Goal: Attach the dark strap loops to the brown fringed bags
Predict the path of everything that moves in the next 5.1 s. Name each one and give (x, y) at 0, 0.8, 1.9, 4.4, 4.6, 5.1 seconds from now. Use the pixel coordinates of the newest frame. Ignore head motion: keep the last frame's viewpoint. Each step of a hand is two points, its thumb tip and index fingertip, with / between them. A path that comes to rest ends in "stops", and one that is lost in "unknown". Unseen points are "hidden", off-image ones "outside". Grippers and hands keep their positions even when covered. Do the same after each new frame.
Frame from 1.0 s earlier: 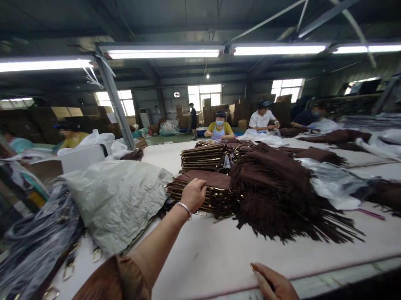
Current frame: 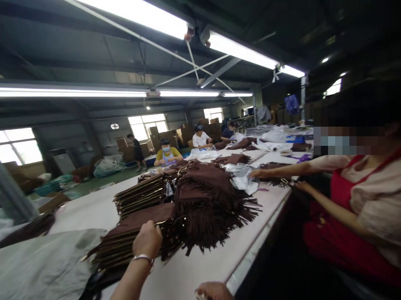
brown fringed bag: (144, 219) (145, 220) (143, 220) outside outside outside
dark strap loop with gold clasp: (202, 296) outside (179, 274) outside outside outside
left hand: (157, 225)/(155, 229) (166, 227)/(167, 226) (156, 238)/(158, 228) outside outside outside
right hand: outside outside (166, 231)/(167, 235) outside outside outside

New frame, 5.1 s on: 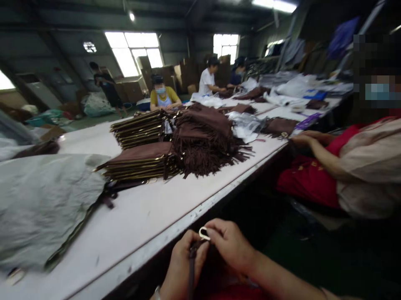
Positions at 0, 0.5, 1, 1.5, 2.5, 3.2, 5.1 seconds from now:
brown fringed bag: (212, 271) (215, 272) (221, 276) (221, 272) (210, 279) (219, 283) (203, 123)
dark strap loop with gold clasp: (210, 237) (219, 240) (223, 246) (220, 241) (211, 251) (220, 256) hidden
left hand: (208, 243)/(205, 249) (211, 245)/(212, 253) (215, 254)/(214, 251) (211, 254)/(210, 258) (211, 256)/(209, 263) (210, 260)/(209, 263) (199, 157)/(203, 152)
right hand: (210, 230)/(205, 237) (217, 240)/(211, 245) (218, 248)/(213, 251) (217, 242)/(209, 234) (215, 255)/(209, 253) (216, 258)/(211, 261) unknown

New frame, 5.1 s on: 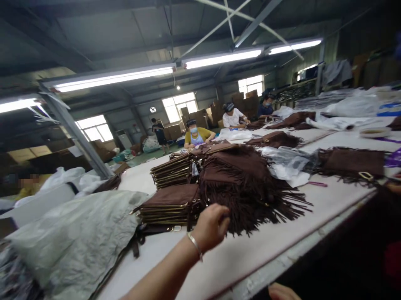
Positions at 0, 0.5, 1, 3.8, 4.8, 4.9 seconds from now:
brown fringed bag: (172, 195) (177, 193) outside hidden outside outside
left hand: (225, 216)/(229, 210) (174, 203)/(177, 204) (120, 270)/(139, 253) unknown

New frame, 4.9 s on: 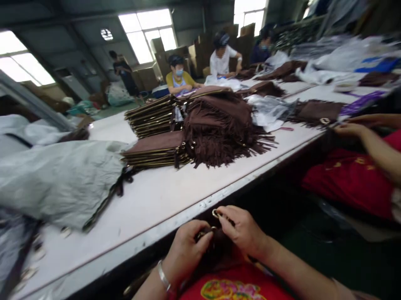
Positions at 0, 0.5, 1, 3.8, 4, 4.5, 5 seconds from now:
brown fringed bag: (216, 252) (195, 277) (188, 270) (206, 93) stops
dark strap loop with gold clasp: (224, 217) (197, 245) (192, 244) (215, 99) (215, 99) hidden hidden
brown fringed bag: (155, 141) (155, 141) (155, 141) (156, 142) (156, 143) (155, 143) (147, 143)
left hand: (209, 234)/(212, 235) (184, 250)/(186, 253) (170, 255)/(175, 249) (171, 150)/(175, 143) (169, 150)/(170, 149) (137, 153)/(140, 156) (180, 151)/(174, 146)
right hand: (220, 218)/(214, 218) (194, 244)/(194, 247) (187, 247)/(184, 246) (228, 175)/(226, 171) (227, 175)/(226, 172) (216, 185)/(213, 183) (211, 192)/(206, 187)

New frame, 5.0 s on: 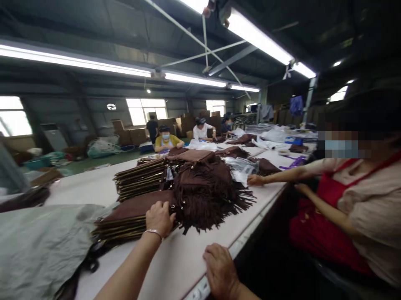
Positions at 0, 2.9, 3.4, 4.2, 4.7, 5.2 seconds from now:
brown fringed bag: (139, 206) outside outside outside outside outside
dark strap loop with gold clasp: hidden (181, 263) (192, 262) outside outside outside
left hand: (175, 214)/(169, 208) outside unknown
right hand: (211, 267)/(204, 260) (189, 277)/(194, 274) (166, 258)/(167, 260) outside outside outside

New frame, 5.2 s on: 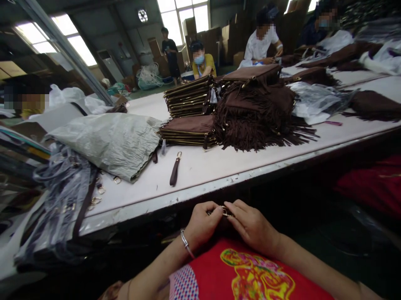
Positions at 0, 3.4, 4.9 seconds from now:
brown fringed bag: (222, 229) (254, 75) (254, 75)
brown fringed bag: (189, 123) (177, 132) (181, 225)
left hand: (222, 208)/(224, 218) (155, 93)/(163, 82) (175, 224)/(179, 221)
right hand: (231, 218)/(223, 205) (243, 165)/(239, 158) (165, 179)/(170, 178)

